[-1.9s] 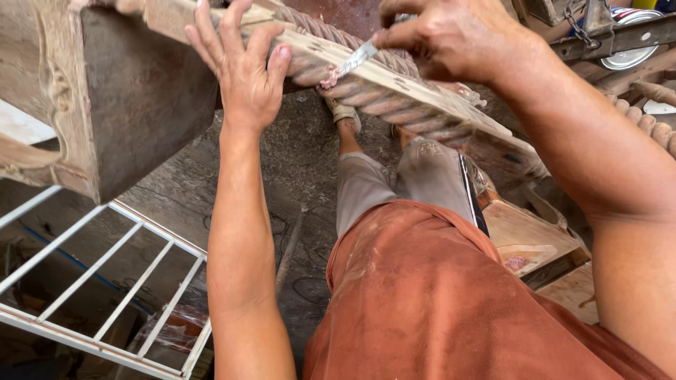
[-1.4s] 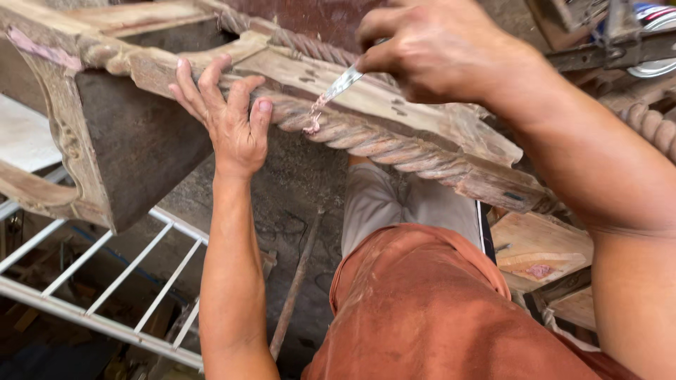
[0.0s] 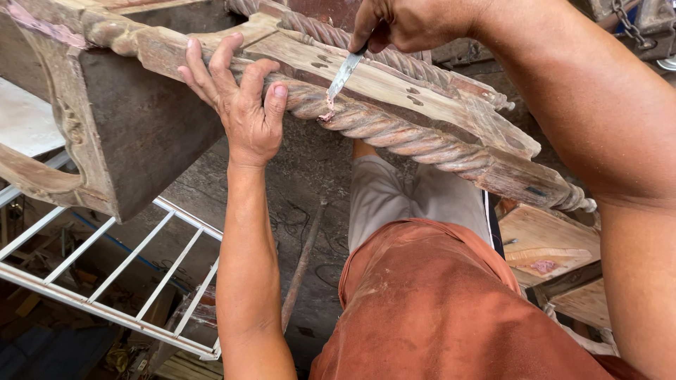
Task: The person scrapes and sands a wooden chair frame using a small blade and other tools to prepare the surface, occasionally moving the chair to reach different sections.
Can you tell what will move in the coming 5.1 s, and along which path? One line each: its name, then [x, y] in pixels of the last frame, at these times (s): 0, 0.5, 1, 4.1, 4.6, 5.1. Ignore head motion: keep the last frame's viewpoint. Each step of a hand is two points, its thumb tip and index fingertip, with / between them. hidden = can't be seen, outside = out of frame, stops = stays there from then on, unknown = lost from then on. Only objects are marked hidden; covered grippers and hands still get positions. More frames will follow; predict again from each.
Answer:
carved wooden chair with twisted posts: [227, 69] [187, 91] [151, 100] [128, 111] [146, 110] [147, 101]
small metal putty knife: [352, 61] [368, 53] [372, 88] [346, 115] [342, 125] [334, 126]
left hand: [288, 86]/[280, 71] [289, 83]/[279, 65] [281, 79]/[271, 65] [262, 76]/[258, 61] [254, 89]/[245, 75] [254, 84]/[244, 74]
right hand: [380, 48]/[357, 47] [398, 59]/[381, 56] [397, 93]/[385, 81] [377, 126]/[363, 117] [374, 138]/[353, 124] [379, 144]/[347, 124]

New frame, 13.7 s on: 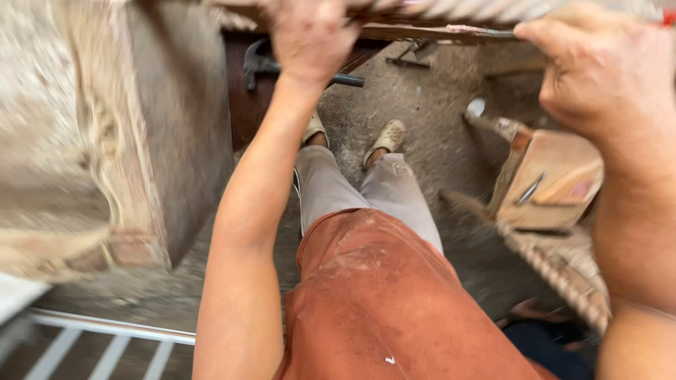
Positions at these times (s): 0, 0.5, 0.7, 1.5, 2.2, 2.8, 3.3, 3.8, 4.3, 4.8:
carved wooden chair with twisted posts: [195, 63] [296, 53] [324, 73] [324, 73] [283, 39] [215, 46] [256, 63] [259, 59] [284, 48] [266, 47]
small metal putty knife: [502, 33] [507, 199] [485, 201] [467, 205] [427, 144] [337, 74] [338, 58] [340, 58] [343, 62] [339, 52]
left hand: [351, 16]/outside [222, 11]/outside outside outside outside [266, 4]/outside [280, 6]/outside [295, 9]/outside [310, 39]/[322, 18] outside
right hand: [556, 51]/[526, 37] [501, 203]/[507, 194] [478, 209]/[485, 201] [464, 212]/[469, 204] [423, 156]/[428, 150] [335, 93]/[343, 77] [327, 73]/[346, 62] [330, 76]/[350, 71] [333, 80]/[347, 66] [333, 73]/[348, 59]

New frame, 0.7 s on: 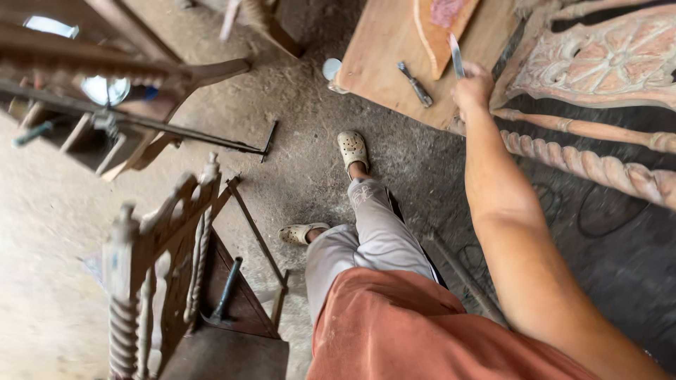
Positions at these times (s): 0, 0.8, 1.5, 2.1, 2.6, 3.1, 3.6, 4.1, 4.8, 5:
carved wooden chair with twisted posts: [185, 322] [185, 322] [157, 367] [169, 370] [181, 356] [176, 359] [162, 367] [161, 374] [160, 377] [166, 379]
small metal putty knife: [458, 63] [461, 73] [312, 185] [197, 312] [187, 306] [188, 303] [192, 300] [179, 316] [176, 326] [173, 330]
left hand: [147, 339]/[113, 340] [142, 349]/[92, 345] [134, 356]/[89, 344] [150, 339]/[127, 333] [149, 339]/[127, 336] [149, 337]/[127, 336] [154, 363]/[140, 360] [98, 366]/[117, 365] stops
right hand: [463, 79]/[459, 62] [469, 82]/[463, 68] [323, 193]/[318, 186] [212, 312]/[200, 308] [198, 312]/[190, 304] [203, 306]/[198, 300] [204, 309]/[195, 299] [194, 318]/[184, 311] [186, 338]/[180, 327] [184, 339]/[176, 328]

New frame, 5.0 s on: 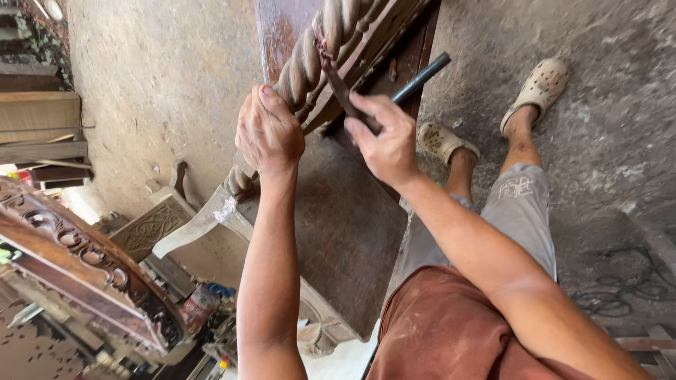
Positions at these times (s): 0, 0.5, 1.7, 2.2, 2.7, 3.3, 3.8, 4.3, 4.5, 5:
carved wooden chair with twisted posts: [312, 153] [308, 148] [296, 130] [299, 113] [302, 110] [299, 111] stops
small metal putty knife: [345, 97] [352, 83] outside outside [406, 30] [405, 38] [404, 17] [379, 13] [388, 32] [402, 31]
left hand: [264, 85]/[275, 100] [266, 81]/[275, 90] [320, 117]/[317, 121] [321, 129]/[327, 131] [314, 129]/[325, 133] stops
right hand: [350, 117]/[351, 98] [359, 111]/[352, 90] outside outside [423, 0]/[413, 10] outside/[417, 6] outside outside outside/[397, 6] outside/[417, 22]

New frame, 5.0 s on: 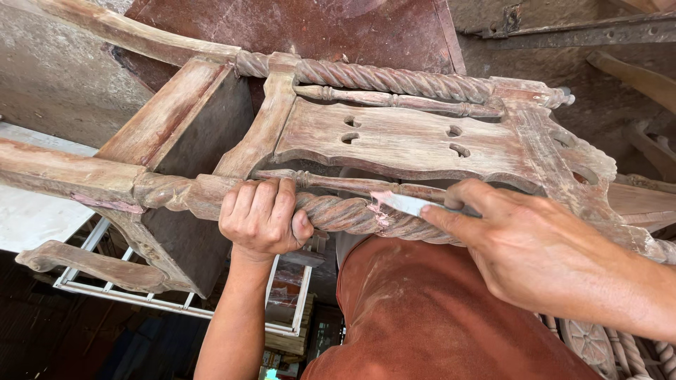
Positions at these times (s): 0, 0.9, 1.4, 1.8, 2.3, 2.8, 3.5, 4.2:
carved wooden chair with twisted posts: [264, 129] [272, 126] [276, 118] [272, 113] [271, 107] [273, 105] [275, 105] [274, 99]
small metal putty knife: [420, 207] [418, 222] [426, 205] [420, 215] [443, 213] [427, 195] [426, 186] [422, 206]
right hand: [480, 244]/[431, 217] [466, 247]/[432, 223] [484, 224]/[436, 199] [480, 252]/[431, 216] [496, 239]/[457, 216] [502, 207]/[438, 188] [489, 178]/[427, 179] [500, 227]/[435, 208]

